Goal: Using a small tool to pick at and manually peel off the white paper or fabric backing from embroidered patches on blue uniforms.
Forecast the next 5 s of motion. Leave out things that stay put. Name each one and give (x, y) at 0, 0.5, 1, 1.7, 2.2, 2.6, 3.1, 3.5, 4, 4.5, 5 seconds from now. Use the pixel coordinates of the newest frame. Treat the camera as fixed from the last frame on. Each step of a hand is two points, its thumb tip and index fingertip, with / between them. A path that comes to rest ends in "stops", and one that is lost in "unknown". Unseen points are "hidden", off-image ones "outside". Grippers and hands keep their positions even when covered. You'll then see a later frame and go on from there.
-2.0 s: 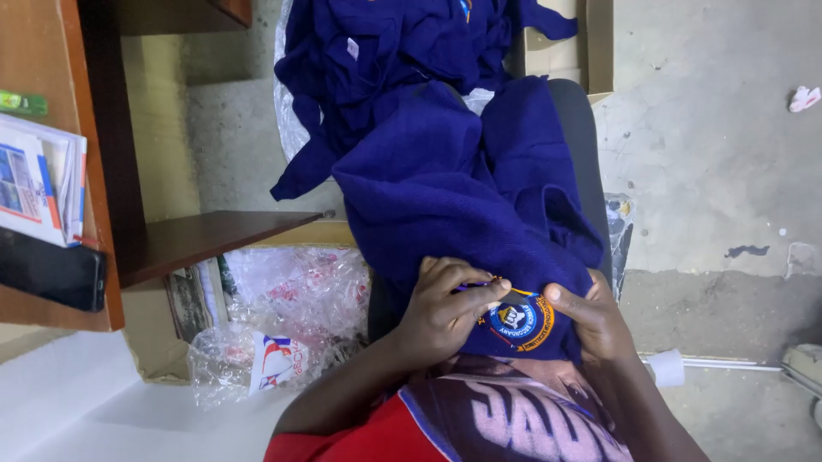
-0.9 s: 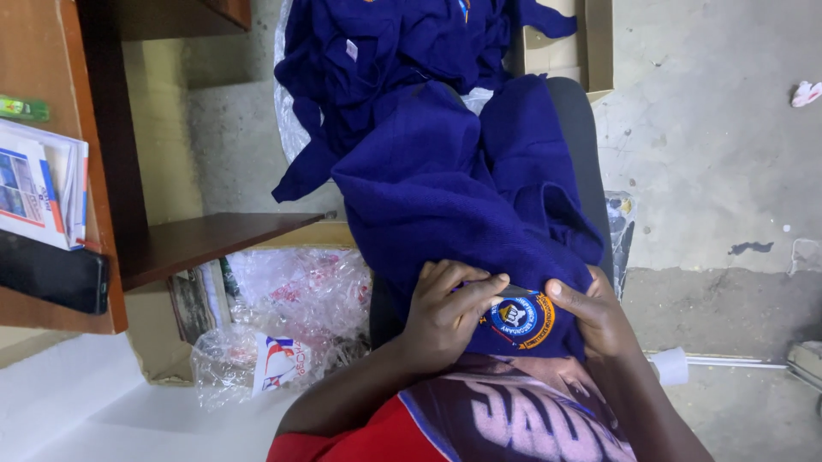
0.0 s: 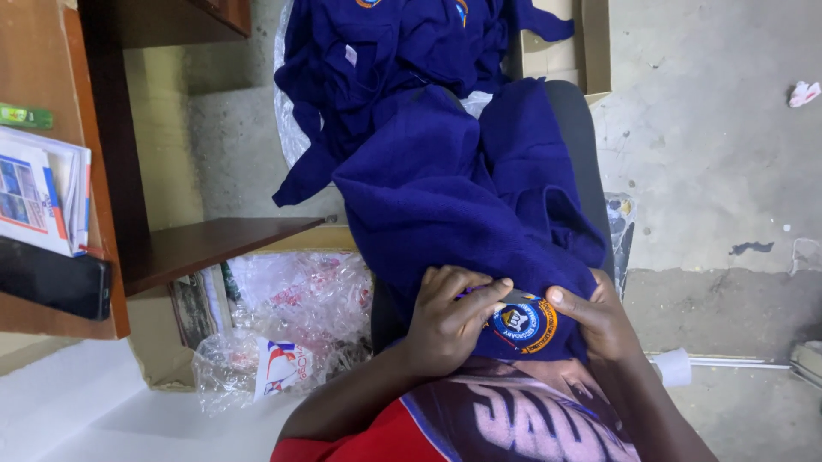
small purple-handled thread snips: (509, 295) (496, 307) (497, 307) (493, 307) (491, 309) (491, 308) (490, 308) (490, 311) (497, 307) (504, 307) (497, 309)
left hand: (501, 302)/(512, 284) (493, 313)/(507, 296) (490, 311)/(507, 293) (484, 310)/(501, 294) (483, 312)/(502, 296) (483, 309)/(502, 294) (484, 313)/(503, 295) (480, 309)/(500, 297) (488, 307)/(500, 301) (492, 306)/(507, 302) (487, 309)/(500, 300)
right hand: (549, 290)/(543, 285) (540, 311)/(531, 271) (542, 311)/(527, 272) (545, 308)/(527, 274) (541, 310)/(528, 274) (542, 312)/(527, 277) (541, 314)/(526, 278) (542, 311)/(526, 279) (538, 312)/(525, 274) stops

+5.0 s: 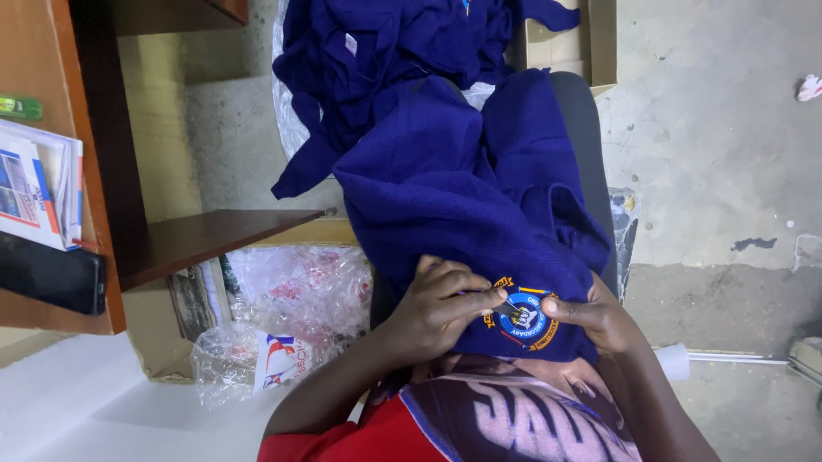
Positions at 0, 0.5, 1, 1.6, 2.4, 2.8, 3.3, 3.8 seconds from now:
small purple-handled thread snips: (500, 307) (497, 302) (488, 318) (487, 315) (502, 307) (495, 325) stops
left hand: (489, 306)/(503, 297) (486, 309)/(501, 292) (479, 320)/(494, 307) (478, 316)/(487, 309) (494, 310)/(508, 300) (486, 332)/(501, 309) stops
right hand: (542, 304)/(529, 267) (542, 305)/(530, 267) (559, 295)/(544, 275) (553, 298)/(542, 276) (540, 299)/(535, 264) (554, 279)/(534, 258) (555, 275)/(538, 260) (554, 275)/(539, 263)

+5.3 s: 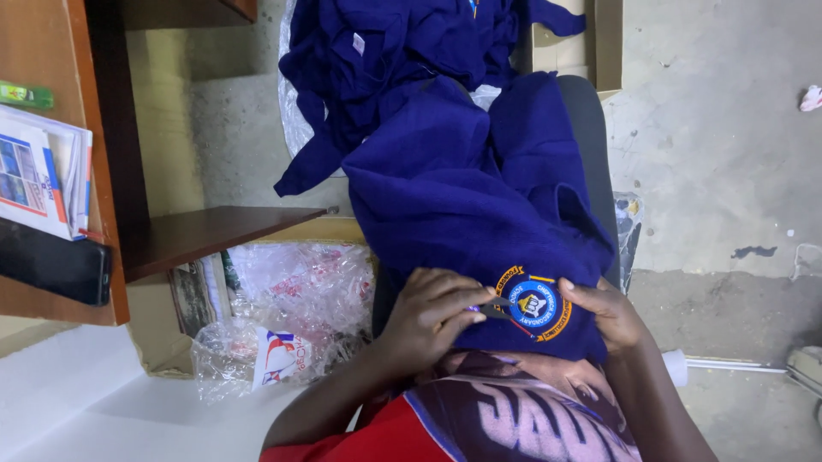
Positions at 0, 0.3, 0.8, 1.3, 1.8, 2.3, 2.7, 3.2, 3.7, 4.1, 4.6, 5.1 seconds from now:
right hand: (566, 286)/(553, 266) (569, 297)/(555, 276) (569, 299)/(556, 274) (563, 301)/(551, 277) (565, 299)/(550, 281) (561, 298)/(548, 278) (572, 298)/(557, 282) (583, 277)/(542, 286) (584, 280)/(550, 280) (583, 273)/(544, 285) (588, 283)/(558, 279) (586, 287)/(559, 279)

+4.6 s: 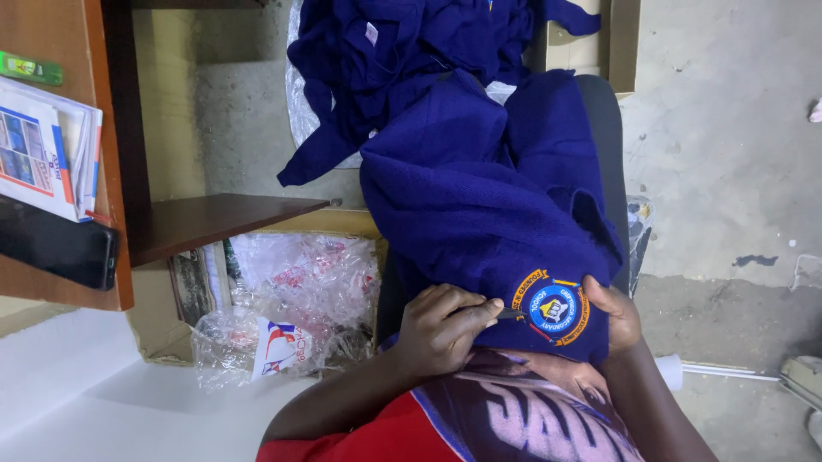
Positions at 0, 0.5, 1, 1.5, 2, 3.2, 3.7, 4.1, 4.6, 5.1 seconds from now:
left hand: (493, 317)/(502, 306) (487, 316)/(497, 307) (486, 326)/(497, 302) (489, 330)/(501, 303) (486, 333)/(502, 302) (551, 276)/(588, 241) (498, 320)/(525, 320) (490, 301)/(509, 280) (530, 356)/(531, 343) (501, 315)/(514, 290)
right hand: (597, 288)/(567, 283) (595, 291)/(567, 283) (592, 285)/(559, 289) (591, 283)/(556, 285) (589, 284)/(557, 277) (599, 261)/(570, 262) (627, 236)/(577, 250) (616, 241)/(568, 238) (609, 242)/(563, 248) (582, 269)/(552, 266)

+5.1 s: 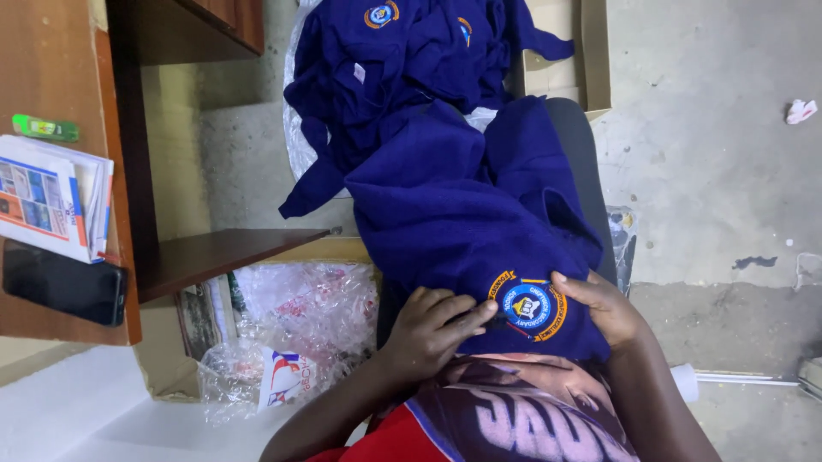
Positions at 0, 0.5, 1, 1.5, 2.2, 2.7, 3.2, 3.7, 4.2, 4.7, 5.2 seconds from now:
small purple-handled thread snips: (487, 322) (496, 319) (497, 315) (502, 314) (504, 311) (501, 313) (502, 314) (500, 313) (491, 309) (502, 310) (504, 310)
left hand: (482, 328)/(491, 303) (479, 326)/(501, 308) (484, 321)/(498, 306) (489, 325)/(505, 299) (487, 326)/(507, 303) (500, 324)/(517, 305) (501, 325)/(516, 306) (498, 326)/(515, 308) (489, 320)/(497, 295) (498, 317)/(509, 303) (496, 317)/(504, 301)
right hand: (558, 279)/(533, 278) (554, 278)/(536, 268) (546, 294)/(534, 265) (546, 303)/(530, 277) (544, 302)/(527, 280) (538, 302)/(529, 286) (537, 302)/(527, 285) (535, 303)/(526, 288) (532, 303)/(523, 286) (539, 301)/(524, 284) (544, 299)/(526, 275)

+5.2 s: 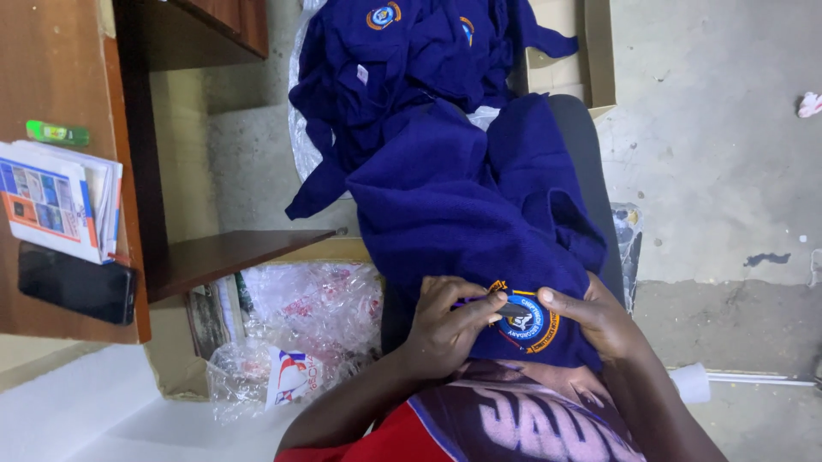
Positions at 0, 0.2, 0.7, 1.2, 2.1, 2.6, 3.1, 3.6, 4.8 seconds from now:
small purple-handled thread snips: (502, 308) (491, 296) (488, 311) (473, 296) (471, 291) (473, 289) stops
left hand: (494, 315)/(501, 299) (487, 305)/(492, 287) (482, 337)/(490, 302) (474, 304)/(479, 279) (466, 301)/(482, 279) (467, 301)/(484, 278) (468, 292)/(483, 285) (470, 292)/(481, 279) (480, 297)/(482, 271)
right hand: (543, 296)/(525, 272) (550, 292)/(529, 268) (561, 282)/(545, 272) (561, 297)/(545, 281) (564, 301)/(550, 281) (566, 302)/(550, 281) (567, 299)/(554, 280) (565, 304)/(552, 279) (557, 301)/(546, 269)

